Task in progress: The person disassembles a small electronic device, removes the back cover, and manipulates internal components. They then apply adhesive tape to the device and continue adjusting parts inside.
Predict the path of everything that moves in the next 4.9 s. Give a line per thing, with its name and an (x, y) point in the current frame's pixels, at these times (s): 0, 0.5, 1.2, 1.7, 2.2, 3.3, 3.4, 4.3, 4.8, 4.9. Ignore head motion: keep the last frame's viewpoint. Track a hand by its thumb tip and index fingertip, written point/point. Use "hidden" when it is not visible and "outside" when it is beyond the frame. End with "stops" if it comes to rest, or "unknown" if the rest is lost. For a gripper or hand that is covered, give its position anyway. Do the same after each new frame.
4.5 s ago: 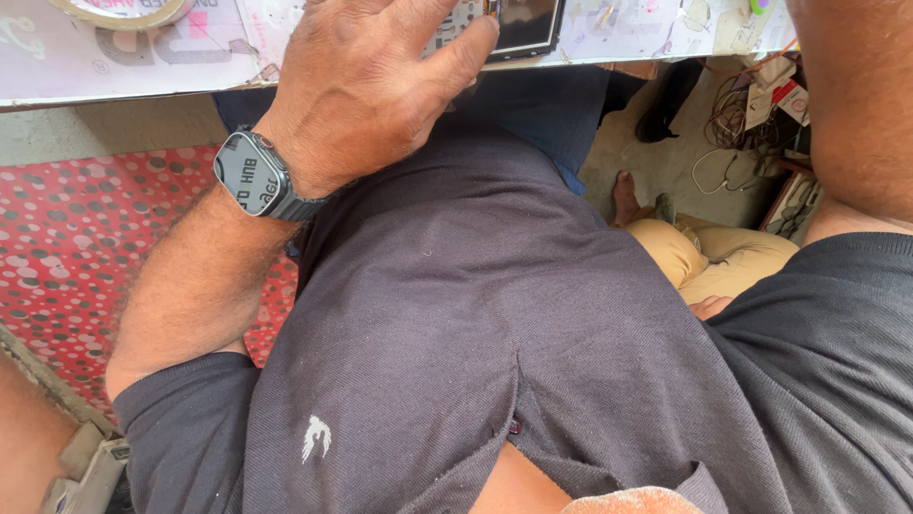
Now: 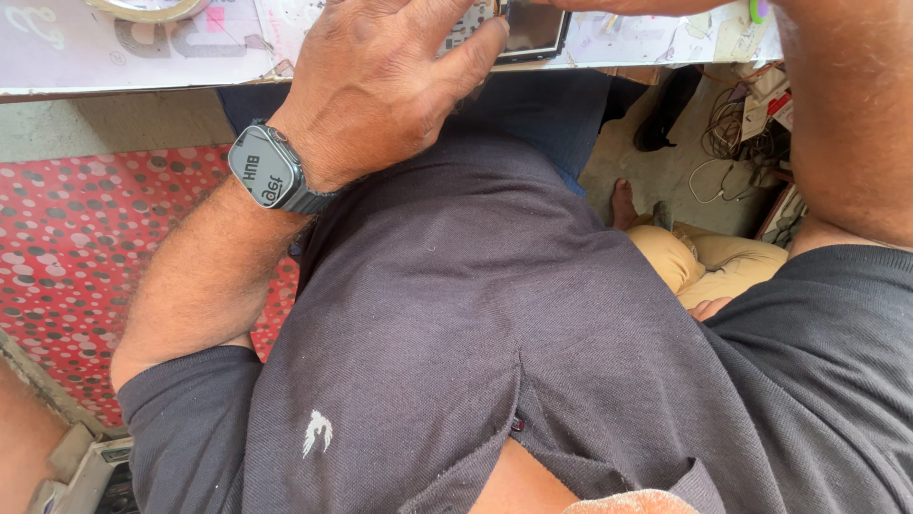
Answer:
opened black keypad phone: (494, 24) (496, 28) (513, 30) (521, 21) (507, 41) (473, 61) (474, 56) (472, 23) outside (477, 14)
left hand: (451, 67)/(482, 35) (454, 67)/(485, 37) (475, 84)/outside (497, 69)/outside (480, 40)/(492, 3) (458, 70)/(481, 59) (460, 65)/(483, 61) (459, 28)/(476, 18) (468, 13)/(490, 9) (460, 23)/(482, 15)

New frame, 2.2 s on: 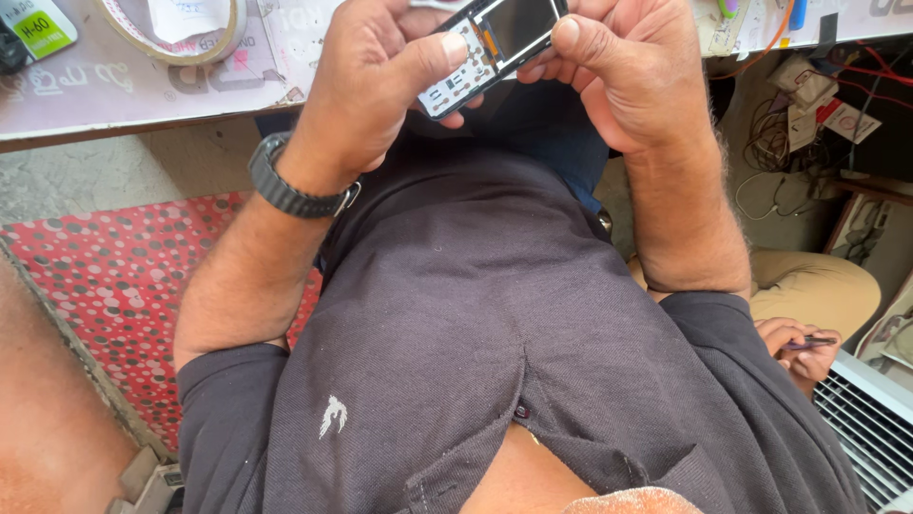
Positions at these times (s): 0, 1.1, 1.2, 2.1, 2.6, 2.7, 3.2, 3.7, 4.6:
opened black keypad phone: (485, 44) (463, 69) (464, 65) (458, 35) (463, 15) (462, 29) stops
left hand: (460, 44)/(471, 15) (450, 76)/(472, 68) (451, 73)/(473, 69) (446, 40)/(462, 32) (453, 27)/(473, 22) (448, 37)/(468, 29) (436, 10)/(458, 9) (448, 23)/(452, 36) (449, 22)/(445, 22)

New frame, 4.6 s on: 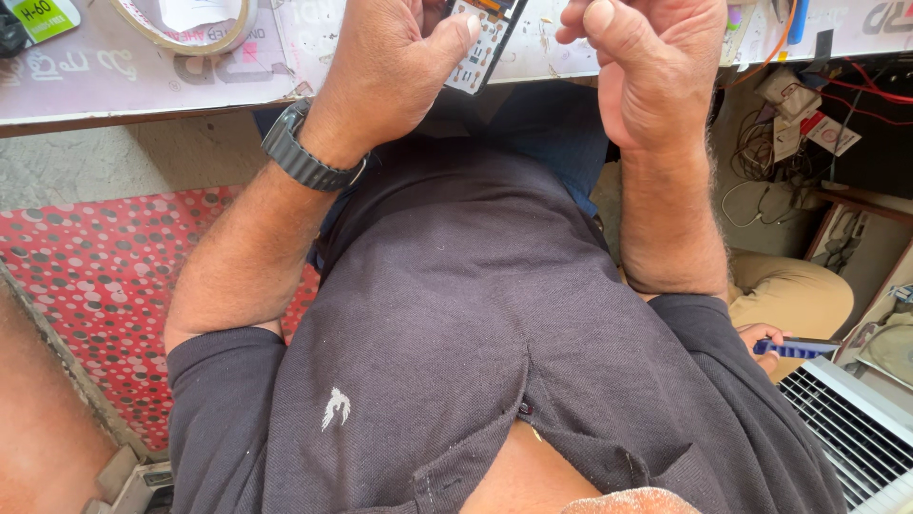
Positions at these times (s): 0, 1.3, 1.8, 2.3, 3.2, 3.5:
opened black keypad phone: (484, 23) (484, 41) (470, 62) (468, 58) (483, 50) (487, 51)
left hand: (473, 20)/(467, 20) (465, 39)/(460, 51) (460, 68)/(443, 59) (463, 26)/(459, 25) (483, 26)/(475, 16) (487, 29)/(474, 27)

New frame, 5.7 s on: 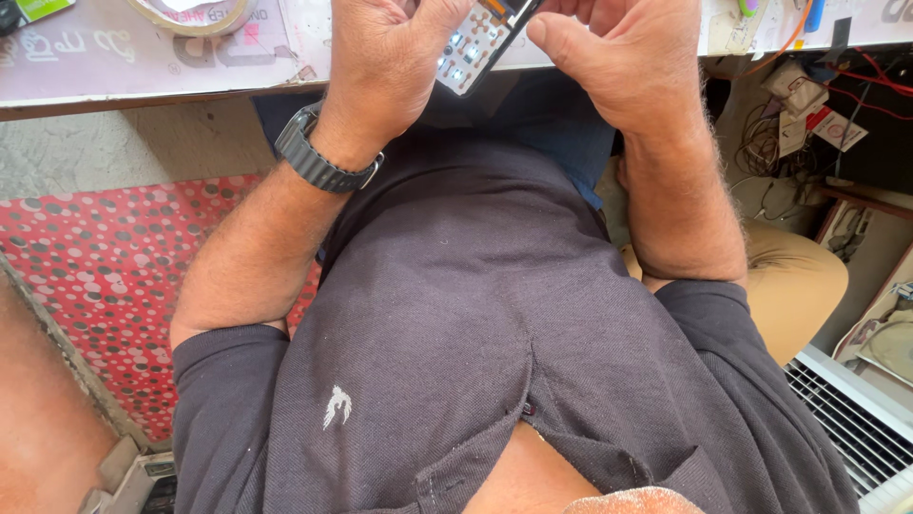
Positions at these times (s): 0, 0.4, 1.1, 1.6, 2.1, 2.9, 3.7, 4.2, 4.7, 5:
left hand: outside/(469, 17) outside/(467, 17) outside/(466, 20) outside/(454, 22) outside/(453, 25) outside/(464, 23) unknown
right hand: (535, 22)/(553, 3) (535, 26)/outside (535, 26)/outside (534, 20)/outside (534, 24)/outside (539, 27)/outside (538, 17)/outside (538, 15)/outside stops

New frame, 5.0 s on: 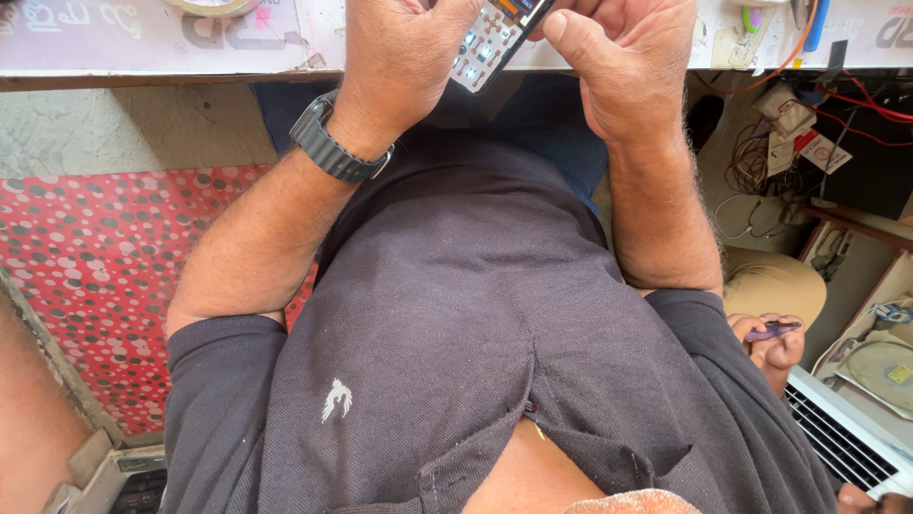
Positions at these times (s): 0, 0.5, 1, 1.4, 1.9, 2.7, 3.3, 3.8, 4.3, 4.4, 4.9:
opened black keypad phone: (498, 27) (493, 31) (494, 30) (501, 10) (494, 12) (479, 23) (483, 18) (483, 19) (484, 5) (483, 4) outside
right hand: (551, 21)/outside (546, 17)/outside (546, 12)/outside (547, 11)/outside (536, 13)/outside (514, 21)/outside (515, 11)/outside (516, 9)/outside (506, 8)/outside (508, 8)/outside (513, 10)/outside

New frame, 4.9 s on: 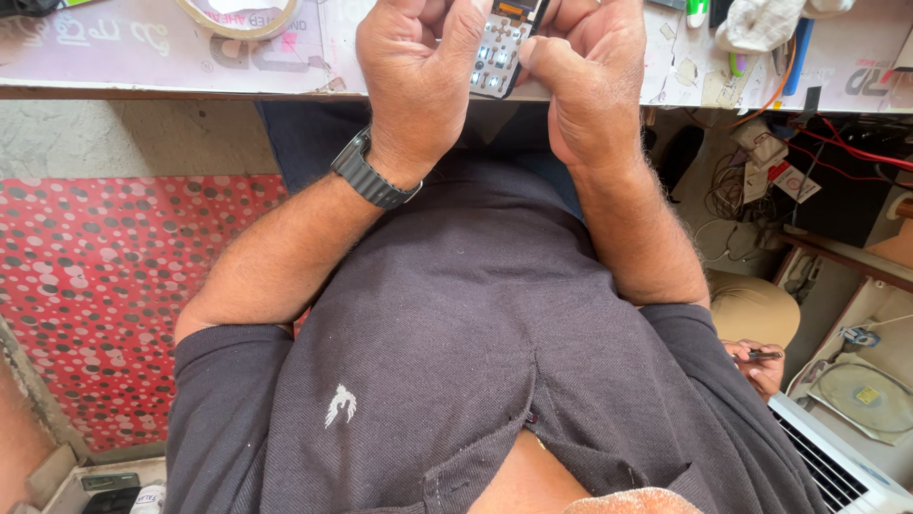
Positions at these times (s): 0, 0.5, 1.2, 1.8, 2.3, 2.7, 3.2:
left hand: outside (480, 8)/(483, 24) outside outside (481, 5)/(477, 27) (485, 4)/outside (484, 10)/outside
right hand: (530, 43)/(537, 2) (525, 45)/(520, 16) (524, 36)/outside (527, 38)/outside (528, 44)/(523, 13) (525, 42)/(518, 25) (522, 49)/outside

